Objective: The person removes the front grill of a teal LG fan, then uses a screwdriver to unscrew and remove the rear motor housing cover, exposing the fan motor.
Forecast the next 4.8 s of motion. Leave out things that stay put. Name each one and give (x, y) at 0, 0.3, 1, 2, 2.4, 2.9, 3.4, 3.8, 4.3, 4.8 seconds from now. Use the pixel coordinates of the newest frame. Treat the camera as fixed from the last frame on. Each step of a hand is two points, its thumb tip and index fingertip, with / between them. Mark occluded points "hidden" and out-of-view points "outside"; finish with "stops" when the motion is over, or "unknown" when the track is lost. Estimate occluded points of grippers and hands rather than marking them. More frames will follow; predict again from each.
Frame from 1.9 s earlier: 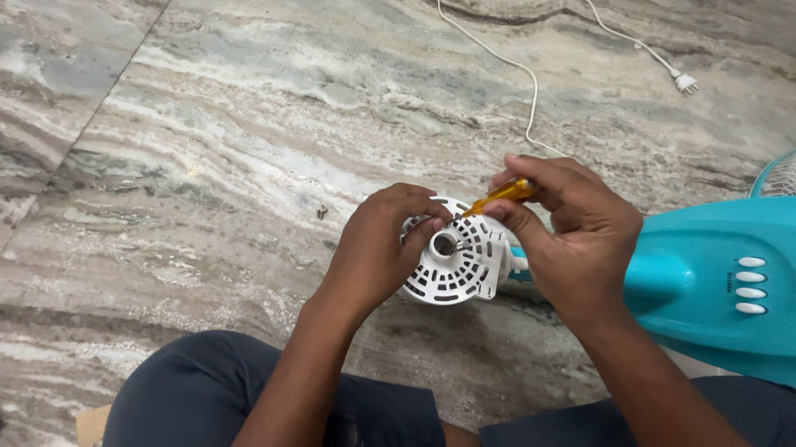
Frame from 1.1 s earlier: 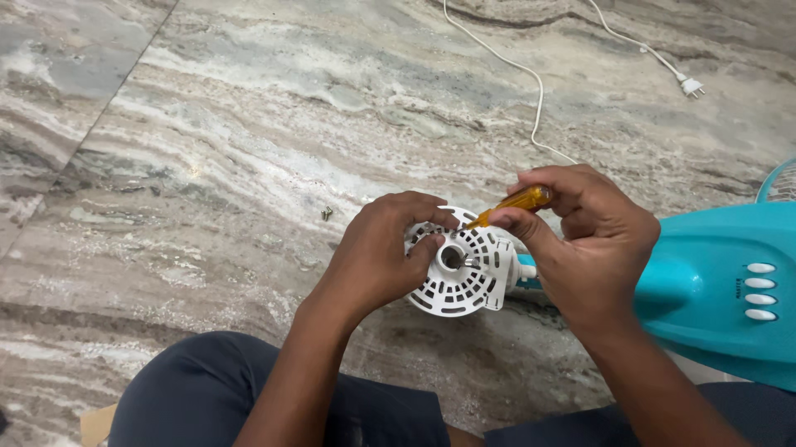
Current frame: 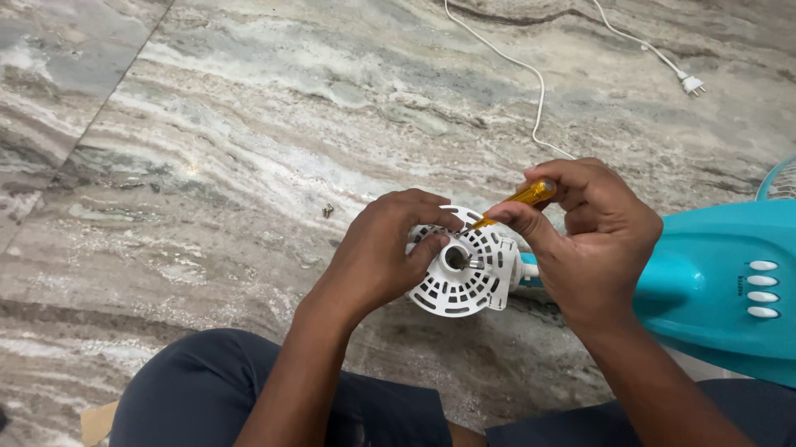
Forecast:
yellow-handled screwdriver: (512, 205) (516, 203) (510, 211) (492, 226) (493, 219) (491, 225) (495, 220) (499, 206) stops
right hand: (500, 205)/(529, 173) (505, 202)/(532, 171) (479, 222)/(509, 186) (472, 247)/(478, 188) (497, 224)/(500, 197) (486, 232)/(491, 202) (493, 233)/(502, 195) (511, 216)/(509, 178) (507, 221)/(512, 192) (501, 227)/(504, 187)

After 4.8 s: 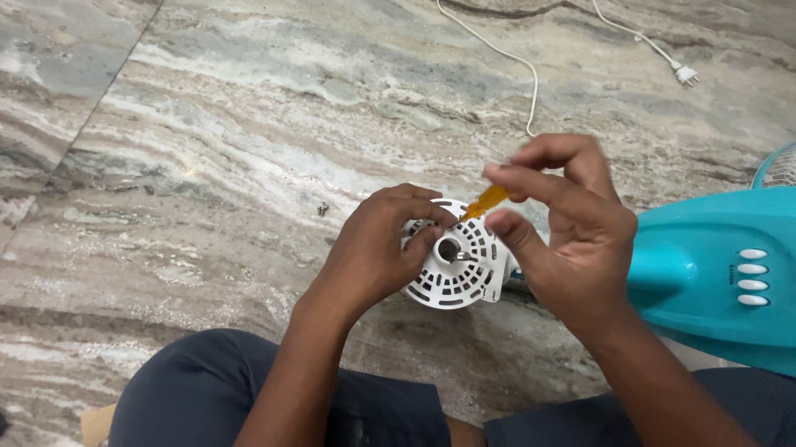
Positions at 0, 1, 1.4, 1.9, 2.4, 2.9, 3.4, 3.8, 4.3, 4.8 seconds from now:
yellow-handled screwdriver: (486, 201) (493, 198) (521, 185) (524, 187) (526, 186) (541, 201) (539, 209) (536, 216) stops
left hand: (441, 235)/(450, 223) (446, 232)/(451, 220) (447, 228)/(454, 214) (442, 230)/(451, 222) (437, 224)/(447, 215) (380, 184)/(367, 195) (299, 213)/(302, 198) (305, 211)/(311, 208) stops
right hand: (492, 219)/(494, 179) (495, 215)/(493, 168) (545, 183)/(558, 130) (539, 176)/(545, 149) (542, 173)/(550, 149) (550, 181)/(547, 158) (545, 189)/(539, 162) stops

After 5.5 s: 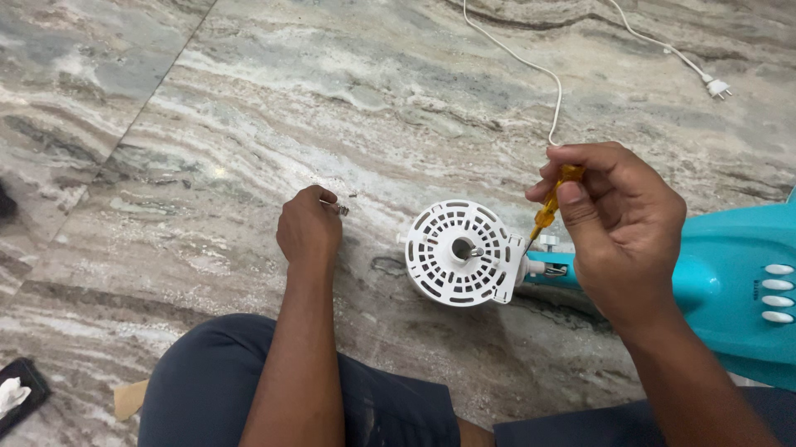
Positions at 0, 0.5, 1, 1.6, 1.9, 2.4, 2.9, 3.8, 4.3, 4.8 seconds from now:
yellow-handled screwdriver: (551, 206) (548, 205) (549, 208) (554, 206) (553, 205) (557, 203) (563, 195) (541, 224) (510, 243) (510, 246)
teal table fan body: (735, 289) (735, 289) (735, 289) (735, 289) (735, 289) (735, 289) (735, 289) (735, 289) (720, 282) (720, 285)
left hand: (329, 206)/(331, 202) (331, 208)/(343, 188) (343, 194)/(351, 184) (320, 186)/(321, 189) (331, 199)/(325, 204) (324, 196)/(323, 205) (326, 196)/(324, 203) (412, 313)/(423, 183) (432, 314)/(444, 182) (434, 314)/(447, 185)
right hand: (562, 182)/(553, 156) (557, 183)/(548, 159) (557, 184)/(548, 160) (563, 181)/(554, 157) (562, 180)/(554, 156) (565, 176)/(556, 151) (570, 167)/(582, 117) (485, 285)/(496, 189) (468, 312)/(481, 201) (484, 308)/(471, 197)

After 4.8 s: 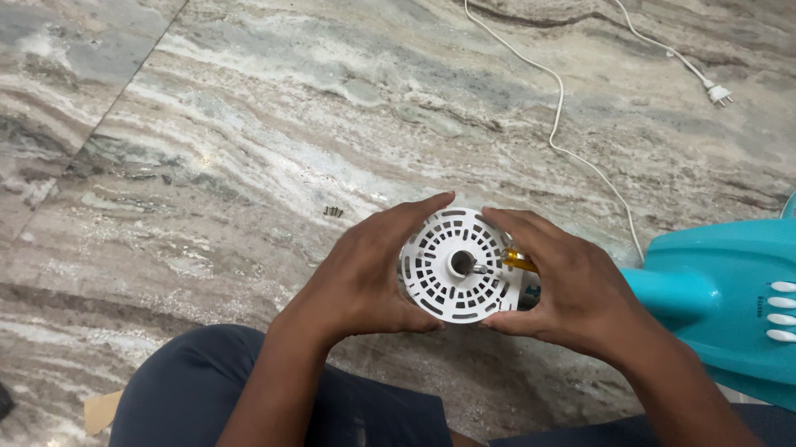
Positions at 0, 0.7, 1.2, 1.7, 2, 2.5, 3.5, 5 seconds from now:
yellow-handled screwdriver: (519, 261) (581, 203) (533, 258) (532, 255) (535, 256) (584, 209) hidden hidden
white round slotted motor cover: (460, 266) (461, 262) (463, 261) (469, 259) (466, 258) (468, 263) (481, 269) (495, 273)
left hand: (438, 334)/(453, 195) (454, 351)/(444, 194) (458, 335)/(459, 193) (463, 328)/(459, 193) (461, 332)/(454, 178) (459, 337)/(458, 185) (472, 335)/(474, 188) (427, 209)/(439, 253)
right hand: (490, 326)/(477, 207) (559, 223)/(555, 207) (489, 263)/(485, 252) (501, 254)/(485, 248) (490, 261)/(484, 250) (541, 202)/(541, 205) (505, 174)/(501, 231) (515, 185)/(511, 234)

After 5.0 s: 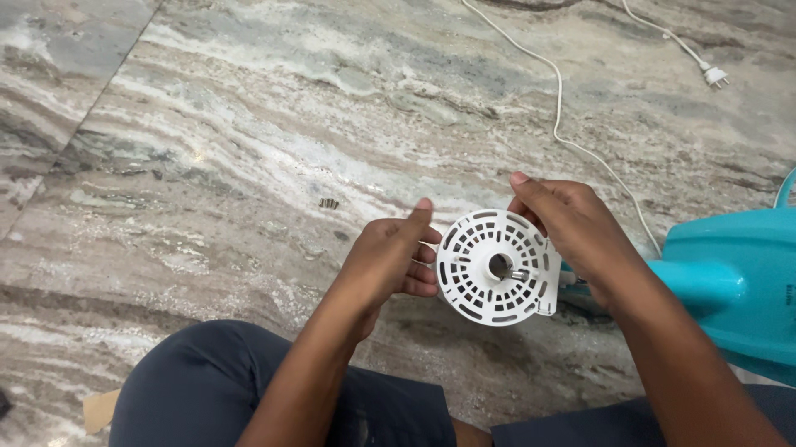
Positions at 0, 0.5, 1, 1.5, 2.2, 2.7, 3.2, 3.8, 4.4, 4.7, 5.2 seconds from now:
yellow-handled screwdriver: hidden (515, 188) (544, 187) (539, 191) (533, 193) (540, 184) (557, 189) (563, 214) (594, 238) (588, 246) (587, 257)
white round slotted motor cover: (495, 267) (496, 273) (497, 274) (498, 273) (496, 268) (493, 266) (493, 266) (489, 261) (477, 253) (476, 248) (474, 243)
teal table fan body: (746, 291) (746, 289) (738, 287) (745, 288) (750, 289) (752, 291) (748, 295) (753, 299) (758, 306) (761, 300) (762, 296)
left hand: (427, 203)/(439, 247) (466, 247)/(454, 264) (464, 249)/(459, 267) (466, 248)/(462, 265) (468, 243)/(458, 262) (456, 232)/(452, 259) (452, 231)/(447, 248) (471, 344)/(455, 213) (478, 312)/(458, 204) (478, 309)/(455, 200) (480, 302)/(455, 200)
right hand: (516, 178)/(510, 227) (495, 191)/(495, 222) (561, 167)/(555, 160) (559, 172)/(559, 166) (539, 177)/(544, 174) (561, 155)/(558, 157) (516, 189)/(523, 197) (570, 177)/(536, 210) (612, 164)/(548, 227) (575, 192)/(550, 217) (554, 215)/(539, 226)

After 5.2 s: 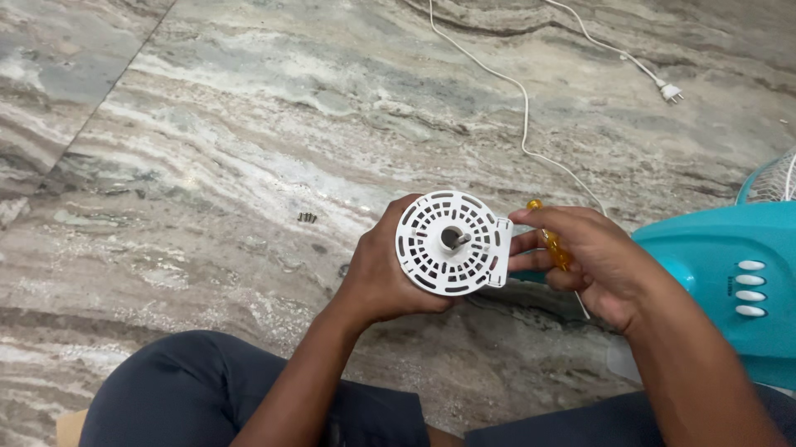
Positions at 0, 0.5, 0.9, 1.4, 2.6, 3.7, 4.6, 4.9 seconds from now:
yellow-handled screwdriver: (556, 252) (532, 221) (538, 222) (546, 220) (435, 176) (417, 184) (549, 208) (552, 224)
teal table fan body: (710, 281) (713, 283) (714, 285) (707, 280) (700, 281) stops
right hand: (523, 213)/(512, 225) (483, 240)/(503, 206) (484, 242)/(492, 215) (486, 243)/(494, 218) (400, 177)/(449, 210) (400, 191)/(442, 201) (508, 201)/(524, 218) (517, 228)/(509, 237)

